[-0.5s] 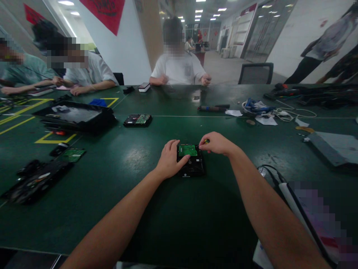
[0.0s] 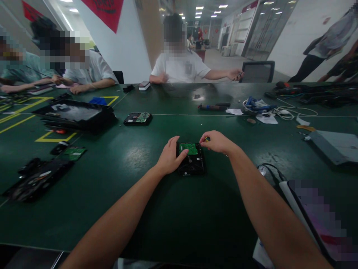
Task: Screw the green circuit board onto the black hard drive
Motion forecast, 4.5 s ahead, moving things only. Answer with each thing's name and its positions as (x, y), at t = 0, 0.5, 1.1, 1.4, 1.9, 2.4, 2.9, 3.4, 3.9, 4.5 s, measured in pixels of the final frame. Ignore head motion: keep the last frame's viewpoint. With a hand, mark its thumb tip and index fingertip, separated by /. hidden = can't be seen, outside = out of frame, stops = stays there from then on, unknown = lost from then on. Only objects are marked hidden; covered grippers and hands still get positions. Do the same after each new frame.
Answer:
left hand: (186, 150)/(180, 136) (182, 146)/(178, 142) (181, 147)/(179, 143) stops

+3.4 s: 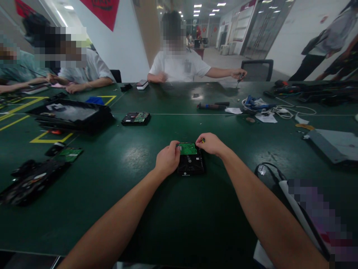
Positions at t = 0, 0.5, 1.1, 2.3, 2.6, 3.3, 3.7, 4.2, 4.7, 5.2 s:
black hard drive with green circuit board: (191, 159) (191, 159) (191, 158) (195, 159) (198, 159) stops
yellow and black screwdriver: (203, 140) (208, 139) (206, 142) (209, 144) stops
left hand: (179, 147)/(179, 143) (178, 147)/(179, 143) (178, 147)/(178, 143) (185, 150)/(186, 143) (188, 153)/(189, 144) (187, 152)/(188, 144) (187, 152)/(187, 142) (183, 147)/(184, 150) (193, 141)/(190, 136) (197, 148)/(192, 138)
right hand: (198, 144)/(197, 144) (201, 144)/(200, 145) (201, 148)/(199, 148) (206, 150)/(204, 150) (208, 149)/(206, 149) (207, 147)/(205, 147) stops

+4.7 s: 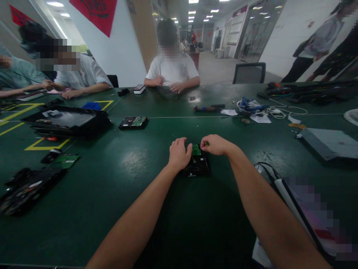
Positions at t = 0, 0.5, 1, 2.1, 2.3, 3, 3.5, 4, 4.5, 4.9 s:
yellow and black screwdriver: (206, 143) (206, 143) (203, 140) (202, 140) (202, 139) (206, 124) (204, 125) stops
right hand: (204, 149)/(202, 149) (204, 147)/(202, 149) (198, 143)/(197, 145) (197, 143)/(197, 144) (197, 142)/(197, 143) (201, 124)/(203, 121) (198, 126)/(200, 122) (198, 126)/(200, 123) (198, 126)/(201, 122) (196, 127)/(197, 121)

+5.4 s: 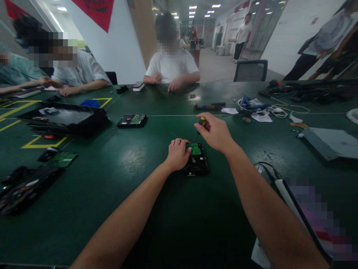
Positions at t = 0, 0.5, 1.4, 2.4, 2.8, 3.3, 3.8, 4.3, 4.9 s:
yellow and black screwdriver: (201, 125) (202, 124) (199, 124) (197, 132) (196, 132) (199, 132) stops
right hand: (196, 125)/(196, 118) (196, 124)/(198, 118) (194, 126)/(197, 119) (195, 119)/(192, 123) (194, 123)/(197, 128) (196, 122)/(199, 126) (197, 119)/(193, 123) (197, 120)/(194, 125) (198, 120)/(194, 126)

